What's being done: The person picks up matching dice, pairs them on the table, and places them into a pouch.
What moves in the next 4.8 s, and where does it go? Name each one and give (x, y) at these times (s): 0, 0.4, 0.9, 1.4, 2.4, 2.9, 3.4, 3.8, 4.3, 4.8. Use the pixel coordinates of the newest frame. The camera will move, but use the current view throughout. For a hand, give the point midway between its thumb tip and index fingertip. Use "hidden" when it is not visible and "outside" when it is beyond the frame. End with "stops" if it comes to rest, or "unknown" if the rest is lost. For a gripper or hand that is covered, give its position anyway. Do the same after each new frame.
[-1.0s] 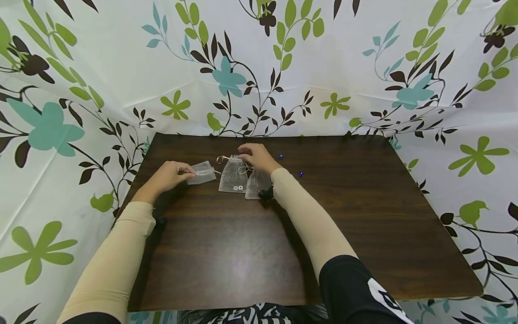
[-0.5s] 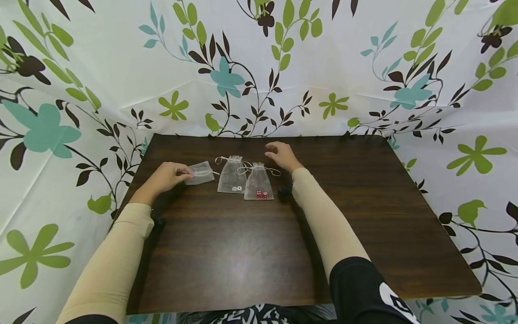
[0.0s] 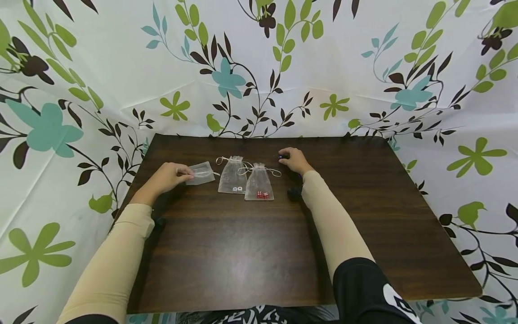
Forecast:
blue die: (281, 157) (280, 157) (280, 158) (281, 158) (300, 163) (303, 165) stops
right hand: (277, 156) (275, 157) (275, 157) (277, 158) (298, 160) (302, 165) (303, 164) (304, 161) (297, 175) (297, 176)

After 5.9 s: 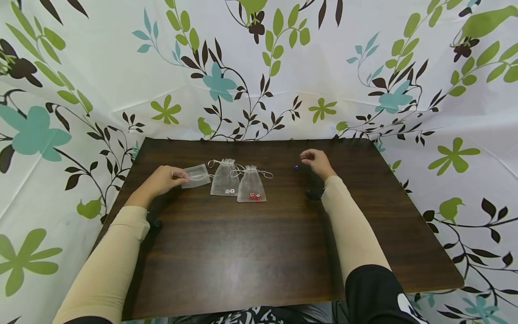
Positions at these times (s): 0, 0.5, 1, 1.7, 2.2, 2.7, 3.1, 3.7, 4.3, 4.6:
blue die: hidden (303, 165) (302, 166) (300, 166) (299, 165) (294, 167) (293, 169) (288, 160) hidden hidden
right hand: (301, 158) (303, 165) (301, 166) (296, 166) (294, 167) (293, 167) (291, 168) (286, 158) (270, 152) (259, 150)

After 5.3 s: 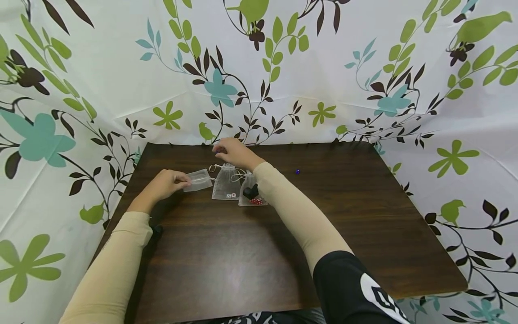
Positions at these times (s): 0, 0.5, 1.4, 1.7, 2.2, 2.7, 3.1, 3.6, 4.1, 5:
right hand: (210, 154) (193, 157) (197, 157) (212, 158) (246, 163) (274, 164) (286, 166) (288, 170) (295, 172) (290, 169)

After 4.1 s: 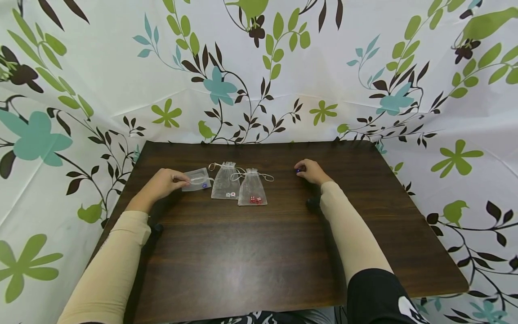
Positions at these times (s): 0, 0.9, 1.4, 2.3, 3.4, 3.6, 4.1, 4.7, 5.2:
blue die: (298, 170) (293, 169) (288, 163) (260, 152) (208, 152) (202, 156) (196, 186) (195, 181) (191, 177)
blue die: (204, 185) (203, 187) (204, 187) (205, 186) (205, 184) (206, 184) (203, 184) (203, 179) (200, 175)
left hand: (183, 185) (183, 186) (183, 187) (184, 186) (185, 184) (186, 183) (186, 183) (184, 178) (181, 172)
right hand: (296, 172) (291, 169) (285, 163) (256, 150) (203, 151) (197, 154) (193, 157) (198, 174) (198, 168)

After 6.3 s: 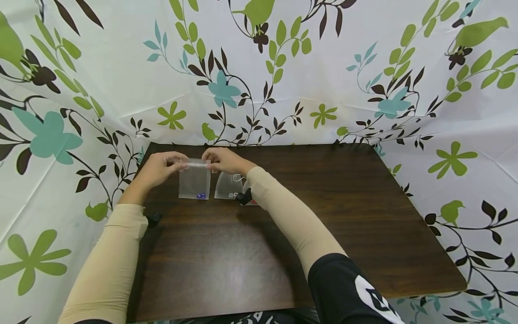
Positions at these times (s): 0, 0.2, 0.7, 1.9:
left hand: (182, 163) (181, 163) (176, 166) (169, 168)

